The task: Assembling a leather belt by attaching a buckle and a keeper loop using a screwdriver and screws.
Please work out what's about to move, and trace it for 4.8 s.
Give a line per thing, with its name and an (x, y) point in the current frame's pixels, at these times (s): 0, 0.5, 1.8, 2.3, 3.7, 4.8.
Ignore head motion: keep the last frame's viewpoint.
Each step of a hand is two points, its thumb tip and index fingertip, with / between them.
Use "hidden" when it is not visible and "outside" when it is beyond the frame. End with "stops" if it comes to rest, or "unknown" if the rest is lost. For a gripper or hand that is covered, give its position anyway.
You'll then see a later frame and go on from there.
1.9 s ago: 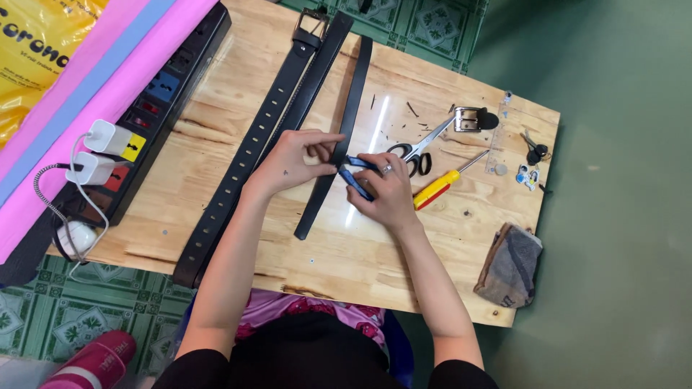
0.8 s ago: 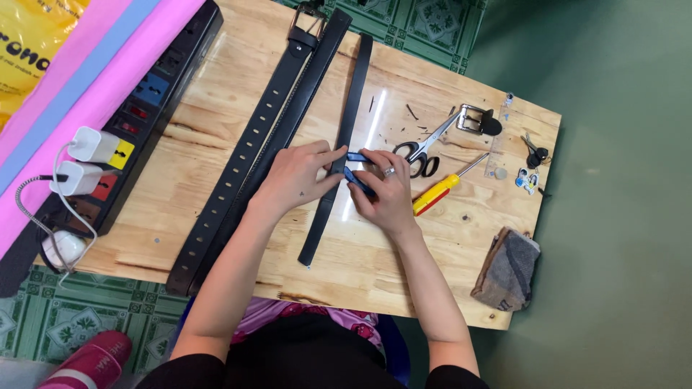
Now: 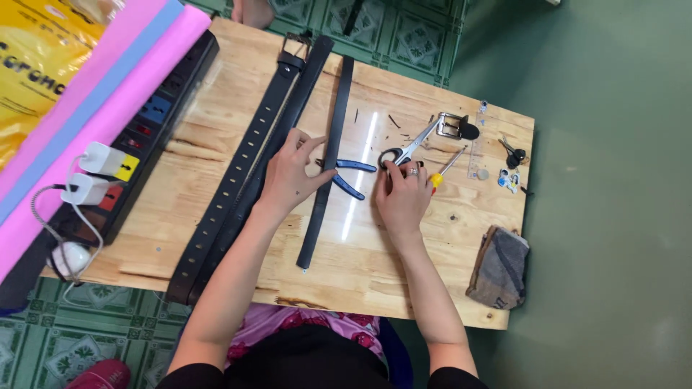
narrow black leather strap: (330, 162) (332, 163) (316, 148) (303, 147) (307, 150) (311, 143)
black-handled scissors: (410, 148) (401, 151) (374, 182) (345, 199) (342, 200) (344, 194)
left hand: (332, 173)/(326, 141) (334, 176)/(324, 159) (311, 150)/(319, 130) (305, 142)/(313, 128) (308, 143)/(315, 133) (318, 142)/(315, 133)
right hand: (385, 172)/(386, 164) (385, 172)/(385, 165) (353, 221)/(376, 199) (335, 241)/(354, 219) (333, 242)/(350, 219) (329, 236)/(354, 196)

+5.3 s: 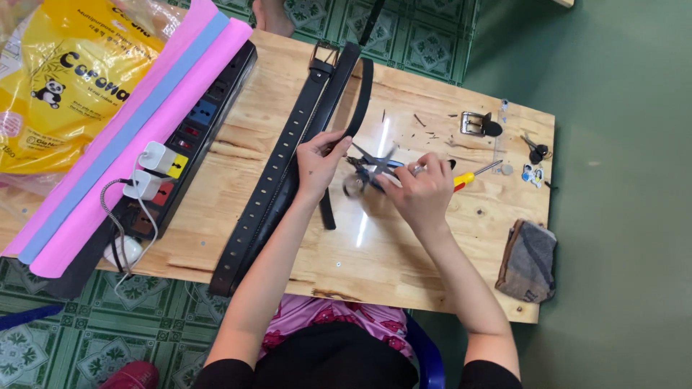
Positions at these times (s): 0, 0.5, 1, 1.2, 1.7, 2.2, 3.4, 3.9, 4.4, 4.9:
black-handled scissors: (379, 169) (368, 164) (370, 153) (366, 152) (363, 150) (365, 152) (366, 163) (375, 155) (378, 156) (370, 157)
right hand: (376, 171)/(398, 175) (368, 167)/(377, 163) (380, 160)/(381, 161) (377, 158)/(377, 160) (370, 156)/(371, 153) (383, 163)/(368, 153) (386, 159)/(378, 164) (378, 164)/(375, 155) (385, 163)/(381, 156) (390, 150)/(383, 155)

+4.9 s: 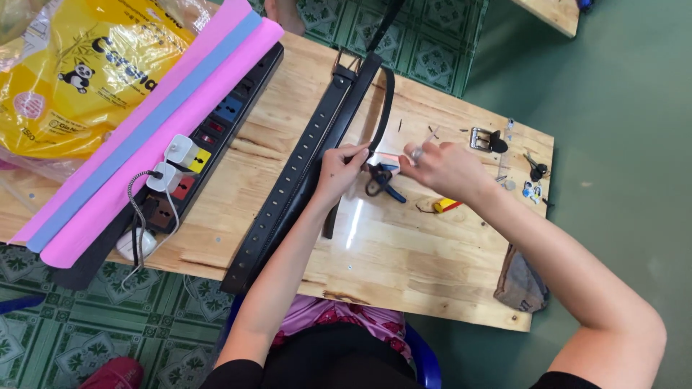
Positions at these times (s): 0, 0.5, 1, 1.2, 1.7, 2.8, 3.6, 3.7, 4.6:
right hand: (417, 162)/(409, 165) (416, 161)/(406, 167) (403, 176)/(399, 165) (419, 165)/(406, 167) (406, 176)/(402, 166) (418, 163)/(408, 164) (408, 170)/(401, 165) (403, 173)/(398, 162) (408, 160)/(397, 166)

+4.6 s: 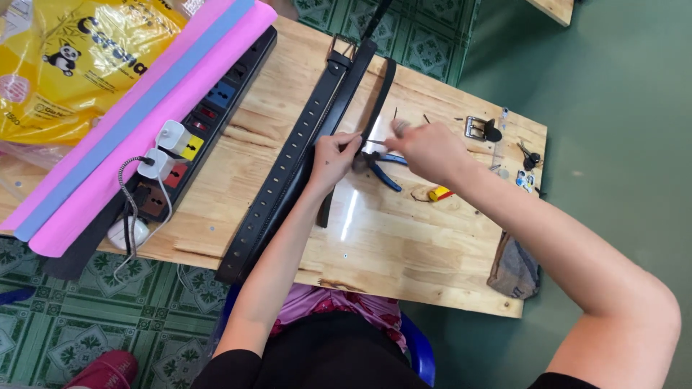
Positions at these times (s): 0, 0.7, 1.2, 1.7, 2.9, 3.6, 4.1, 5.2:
narrow black leather strap: (361, 142) (363, 139) (368, 144) (366, 148) (368, 147) (366, 150) (366, 144) (375, 141)
black-handled scissors: (387, 150) (397, 148) (402, 170) (414, 181) (421, 184) (416, 188) (422, 180) (411, 178)
left hand: (360, 139)/(364, 130) (362, 138)/(365, 130) (372, 138)/(374, 133) (379, 143)/(376, 145) (376, 137)/(374, 140) (381, 153)/(379, 140) (372, 133)/(374, 134) (383, 148)/(384, 137)
right hand: (404, 146)/(392, 152) (397, 159)/(395, 150) (414, 176)/(406, 169) (422, 184)/(416, 183) (429, 185)/(427, 184) (421, 188)/(420, 185) (428, 183)/(428, 180) (417, 179)/(415, 178)

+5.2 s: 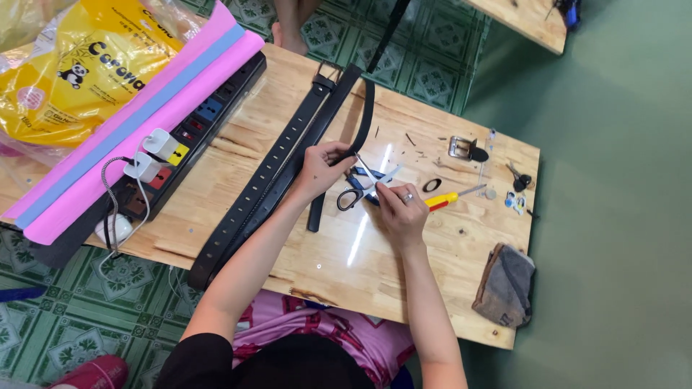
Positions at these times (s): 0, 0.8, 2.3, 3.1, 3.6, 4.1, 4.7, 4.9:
black-handled scissors: (373, 187) (363, 191) (370, 163) (375, 159) (372, 159) (379, 157) (380, 160) (373, 165)
left hand: (354, 161)/(356, 150) (350, 159)/(353, 151) (342, 149)/(350, 137) (340, 152)/(347, 135) (341, 153)/(349, 137) stops
right hand: (380, 188)/(377, 187) (373, 195)/(368, 188) (372, 171)/(363, 160) (389, 162)/(372, 154) (391, 162)/(375, 158) (376, 164)/(369, 161) (378, 166)/(371, 164) (391, 167)/(374, 157)

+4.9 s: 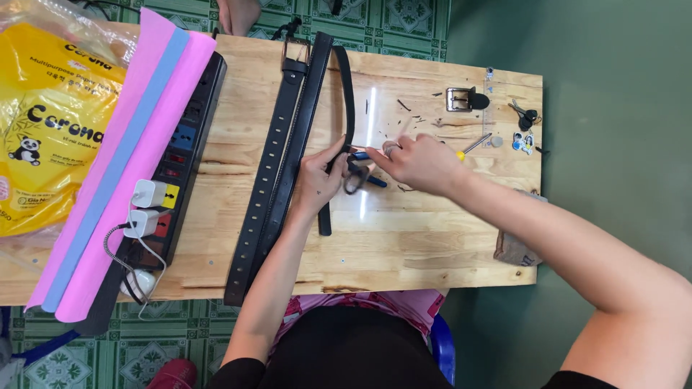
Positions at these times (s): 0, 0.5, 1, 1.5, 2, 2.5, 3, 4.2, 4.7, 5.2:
right hand: (394, 157)/(374, 150) (377, 157)/(367, 158) (379, 157)/(371, 152) (383, 155)/(368, 150) (386, 151)/(368, 147) (389, 149)/(369, 148) (375, 153)/(363, 147) (389, 145)/(374, 144) (379, 164)/(370, 150) (386, 178)/(374, 166)

